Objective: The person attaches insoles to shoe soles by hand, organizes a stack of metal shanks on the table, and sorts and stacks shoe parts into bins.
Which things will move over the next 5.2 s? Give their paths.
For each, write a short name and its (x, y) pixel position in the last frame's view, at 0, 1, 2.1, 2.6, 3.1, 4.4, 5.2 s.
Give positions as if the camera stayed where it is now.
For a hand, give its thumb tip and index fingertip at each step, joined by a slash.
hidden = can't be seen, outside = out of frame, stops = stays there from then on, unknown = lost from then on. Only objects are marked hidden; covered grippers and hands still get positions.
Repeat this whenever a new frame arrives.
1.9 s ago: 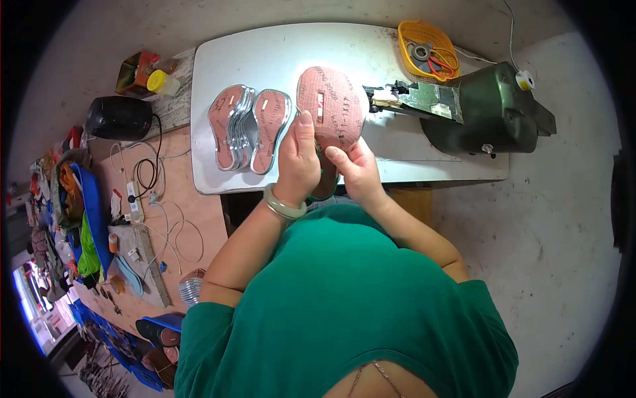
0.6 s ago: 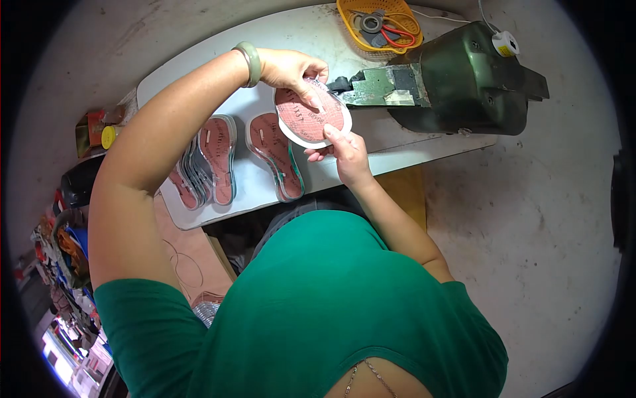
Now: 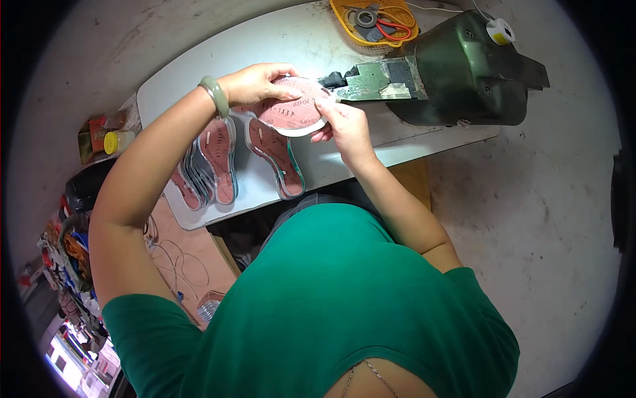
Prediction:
pink insole with silver edging: (291, 107) (302, 126) (306, 122) (251, 169) (219, 191) (199, 232) (212, 247)
left hand: (297, 98)/(305, 89) (302, 99)/(292, 83) (283, 79)/(276, 88) (217, 138)/(241, 122) (246, 197)/(248, 170) (158, 228)/(171, 168) (174, 224)/(196, 192)
right hand: (319, 101)/(311, 115) (322, 122)/(318, 128) (321, 120)/(314, 128) (281, 165)/(272, 157) (271, 176)/(271, 165) (233, 198)/(220, 195) (223, 245)/(222, 234)

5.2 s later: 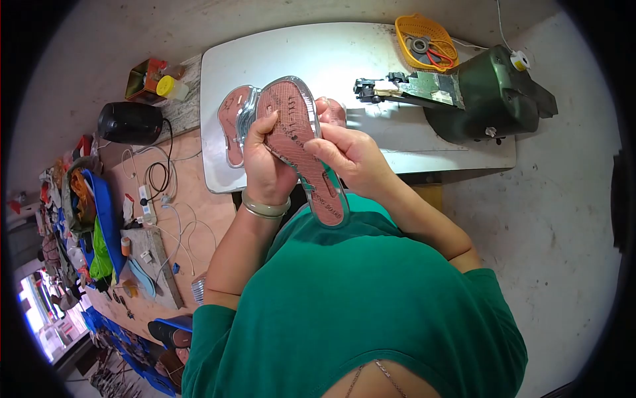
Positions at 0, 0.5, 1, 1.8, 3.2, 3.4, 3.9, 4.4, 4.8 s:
pink insole with silver edging: (299, 144) (306, 146) (315, 150) (277, 114) stops
pink insole with silver edging: (331, 112) (331, 112) (331, 112) (328, 129) (336, 119) (344, 124) (372, 109) (381, 92) (380, 80)
left hand: (267, 114)/(304, 93) (277, 115)/(313, 104) (295, 118)/(318, 112) (318, 137)/(310, 131) (345, 150)/(345, 143) (355, 152)/(357, 151) (371, 109)/(364, 92) (381, 93)/(388, 71) (377, 83)/(381, 73)
right hand: (309, 148)/(303, 147) (320, 112)/(304, 136) (320, 152)/(319, 159) (342, 131)/(343, 129) (331, 138)/(339, 138) (344, 130)/(351, 131) (382, 134)/(372, 139) (381, 116)/(369, 122) (382, 102)/(370, 111)

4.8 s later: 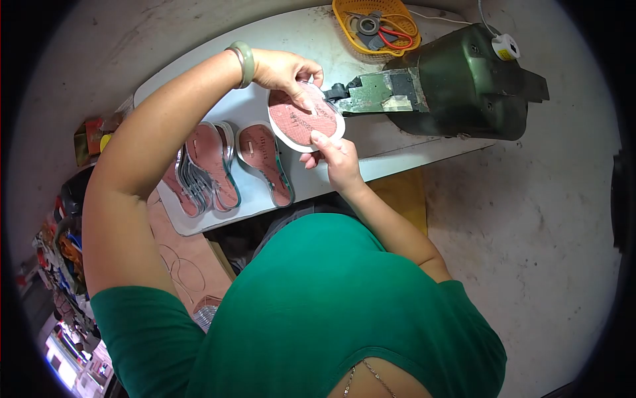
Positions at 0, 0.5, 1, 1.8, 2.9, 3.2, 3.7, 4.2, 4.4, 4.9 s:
pink insole with silver edging: (305, 115) (293, 112) (291, 127) (305, 128) (275, 159) (261, 172) (247, 171) (206, 169) stops
pink insole with silver edging: (266, 161) (266, 161) (266, 161) (266, 161) (266, 161) (266, 161) (266, 161) (266, 163) (270, 176) (292, 198)
left hand: (305, 112)/(313, 90) (299, 105)/(305, 96) (301, 116)/(307, 100) (304, 109)/(291, 97) (244, 113)/(257, 108) (201, 170)/(226, 161) (223, 184)/(229, 182) (222, 181)/(199, 177) (255, 181)/(258, 176) (274, 172)/(275, 172)
right hand: (317, 135)/(305, 145) (320, 118)/(314, 133) (327, 114)/(323, 132) (315, 147)/(309, 148) (289, 146)/(280, 159) (271, 157)/(261, 168) (259, 178)/(254, 182) (271, 159)/(277, 150) (275, 171)/(276, 165) (316, 192)/(307, 194)

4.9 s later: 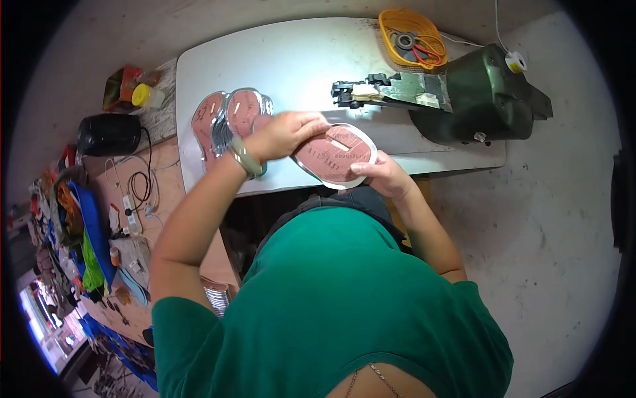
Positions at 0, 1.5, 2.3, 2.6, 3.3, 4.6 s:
pink insole with silver edging: (333, 155) (341, 89) (340, 103) (342, 105) (353, 107) (308, 131)
left hand: (324, 125)/(321, 131) (346, 79)/(349, 79) (350, 92)/(351, 81) (350, 90)/(345, 81) (352, 84)/(327, 82) (318, 139)/(320, 129)
right hand: (357, 153)/(345, 157) (364, 93)/(352, 107) (368, 95)/(364, 109) (365, 94)/(361, 108) (365, 121)/(357, 124) (338, 128)/(319, 130)

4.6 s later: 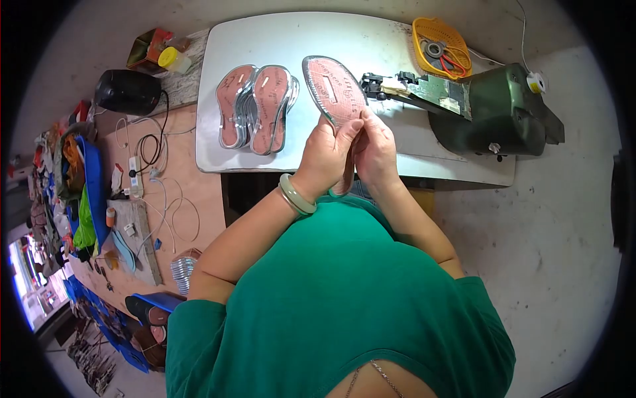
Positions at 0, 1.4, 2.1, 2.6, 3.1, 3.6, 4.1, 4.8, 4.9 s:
pink insole with silver edging: (339, 107) (284, 102) (224, 86) (294, 91) hidden hidden hidden hidden hidden
stack of silver-edged insoles: (251, 109) (251, 109) (238, 96) (281, 100) (305, 110) (284, 120) (293, 125) stops
left hand: (351, 113)/(350, 108) (294, 103)/(281, 90) (219, 93)/(226, 88) (279, 103)/(238, 75) (293, 109)/(277, 93) (277, 116)/(259, 97) (282, 125)/(272, 113) (294, 129)/(281, 118) (291, 129)/(266, 116)
right hand: (368, 109)/(350, 108) (303, 98)/(288, 99) (226, 94)/(254, 74) (301, 103)/(309, 90) (326, 109)/(339, 99) (295, 126)/(313, 98) (307, 131)/(322, 109) (310, 131)/(323, 111) (313, 127)/(327, 104)

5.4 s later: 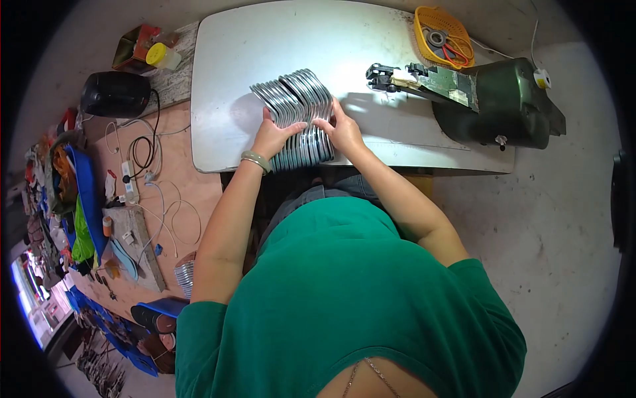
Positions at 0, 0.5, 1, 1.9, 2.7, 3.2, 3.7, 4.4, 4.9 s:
stack of silver-edged insoles: (296, 119) (280, 113) (296, 126) (312, 158) (360, 229) (359, 246) (353, 257) (302, 299) (257, 310)
thin rubber band: hidden hidden hidden (397, 109) (397, 109) (396, 151) (292, 230) (252, 284) (247, 313)
left hand: (302, 125)/(280, 110) (300, 149)/(283, 119) (291, 124)/(267, 111) (297, 142)/(303, 141) (368, 238)/(345, 201) (356, 248)/(332, 213) (312, 251)/(305, 231) (272, 299)/(275, 301) (234, 318)/(240, 317)
right hand: (313, 123)/(334, 97) (321, 139)/(345, 94) (313, 137)/(329, 106) (346, 176)/(344, 138) (420, 238)/(402, 218) (391, 145)/(394, 142) (287, 239)/(282, 238) (248, 281)/(222, 259) (258, 309)/(269, 296)

